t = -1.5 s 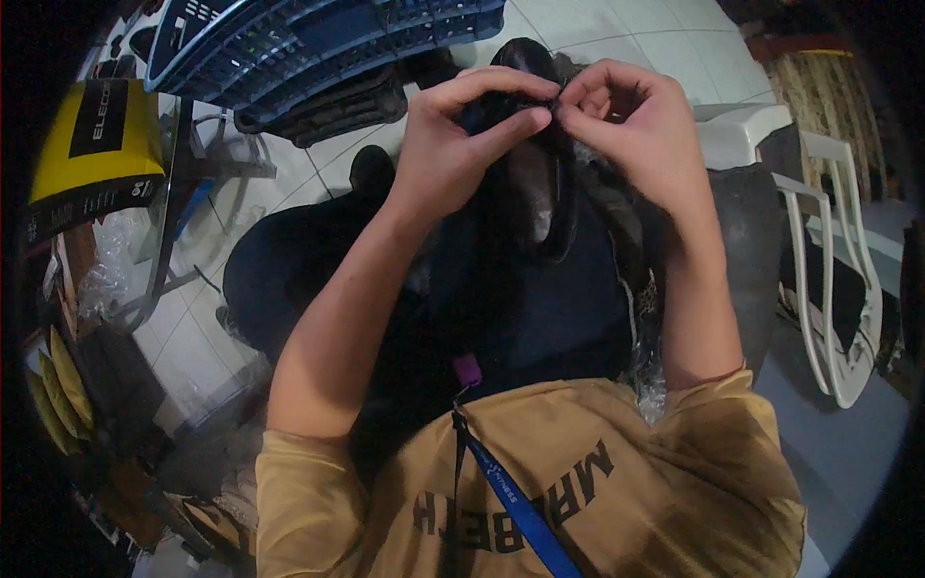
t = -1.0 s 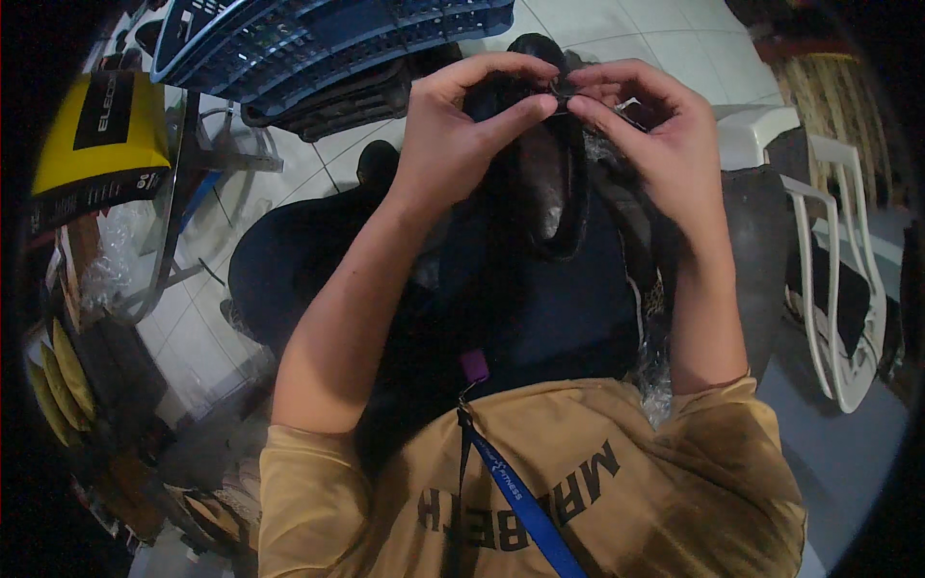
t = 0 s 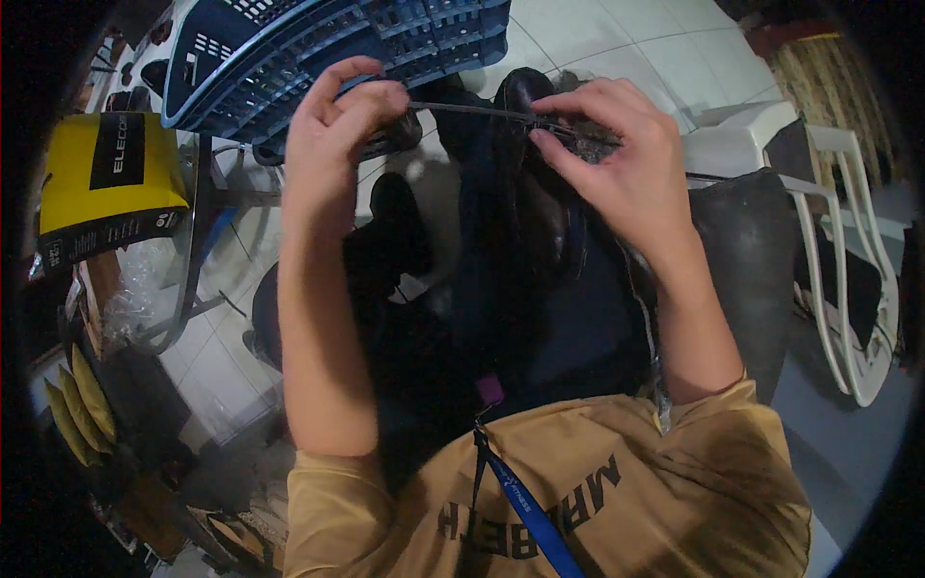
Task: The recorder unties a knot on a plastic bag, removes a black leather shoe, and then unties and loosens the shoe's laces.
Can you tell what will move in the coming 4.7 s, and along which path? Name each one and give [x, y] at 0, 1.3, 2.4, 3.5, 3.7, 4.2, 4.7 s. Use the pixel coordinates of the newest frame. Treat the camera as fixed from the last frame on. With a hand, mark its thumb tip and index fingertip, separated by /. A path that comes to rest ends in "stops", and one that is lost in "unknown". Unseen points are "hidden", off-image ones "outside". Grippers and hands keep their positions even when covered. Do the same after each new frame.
left hand: [388, 99]/[379, 66] [521, 127]/[524, 103] [515, 123]/[532, 108] [505, 125]/[518, 111] [509, 127]/[526, 116] [511, 128]/[523, 110] [491, 122]/[501, 101]
right hand: [546, 135]/[552, 109] [595, 127]/[573, 94] [582, 126]/[579, 89] [572, 125]/[576, 100] [581, 132]/[578, 105] [554, 142]/[555, 102] [546, 131]/[549, 103]

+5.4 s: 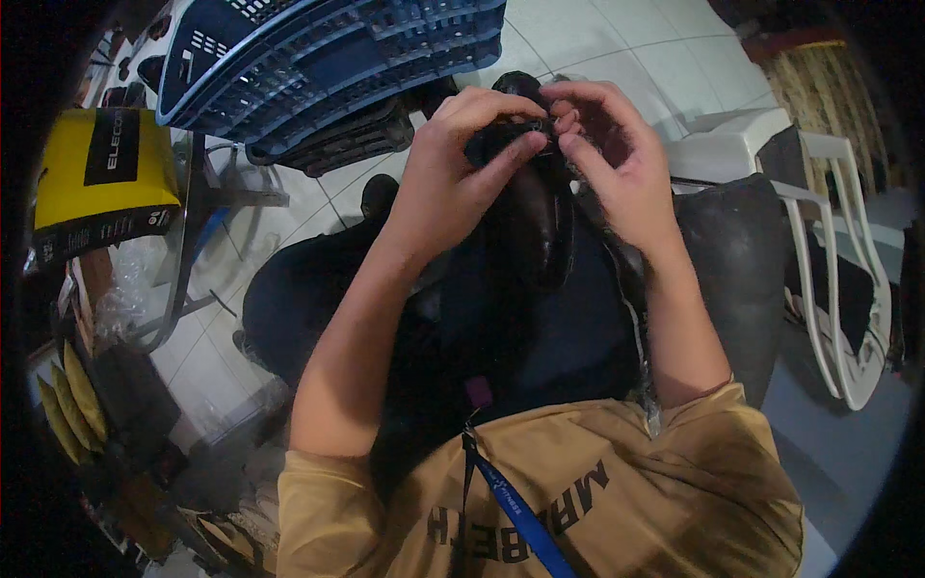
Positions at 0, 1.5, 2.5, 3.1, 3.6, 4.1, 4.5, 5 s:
left hand: [531, 143]/[534, 111] [524, 139]/[532, 107] [505, 138]/[496, 120] [518, 140]/[524, 106] [535, 143]/[535, 113] [534, 140]/[541, 121] [529, 142]/[534, 121] [529, 149]/[538, 108]
right hand: [560, 135]/[549, 93] [583, 120]/[581, 87] [534, 137]/[561, 76] [553, 117]/[556, 72] [565, 101]/[564, 61] [567, 89]/[590, 36] [555, 78]/[578, 28] [601, 118]/[598, 97]

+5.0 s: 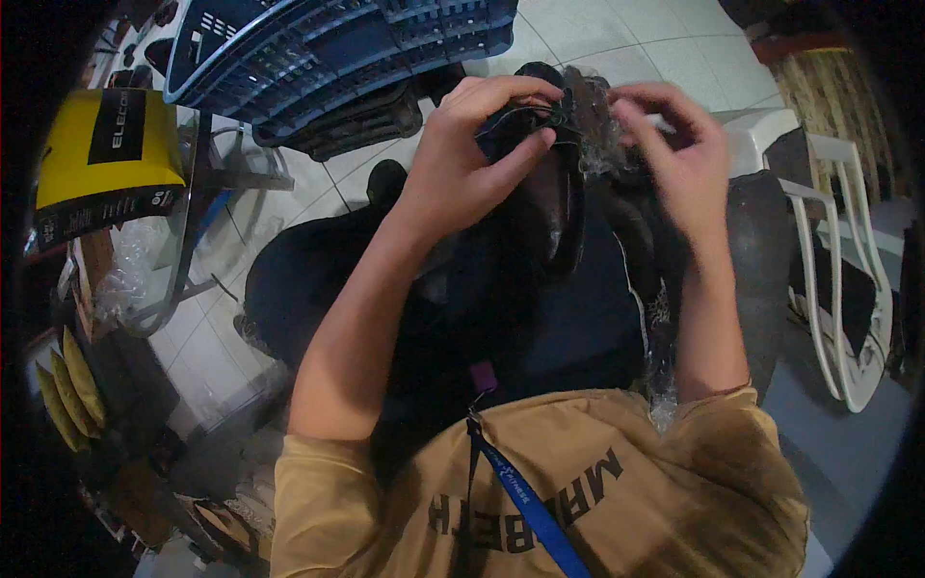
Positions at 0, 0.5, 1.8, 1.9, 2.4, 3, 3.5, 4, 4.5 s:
black leather lace-up shoe: [549, 171] [545, 171] [549, 170] [549, 169] [549, 171] [546, 168] [542, 170] [543, 169] [529, 170]
left hand: [543, 132]/[553, 92] [559, 140]/[565, 104] [558, 133]/[564, 110] [556, 130]/[561, 111] [559, 140]/[575, 117] [538, 113]/[535, 98] [534, 125]/[538, 105] [540, 129]/[542, 109] [523, 133]/[525, 115]
right hand: [615, 105]/[612, 85] [572, 129]/[573, 116] [584, 103]/[578, 89] [596, 100]/[583, 85] [587, 92]/[570, 75] [578, 116]/[585, 98] [557, 135]/[561, 104] [556, 141]/[559, 105] [548, 137]/[554, 96]

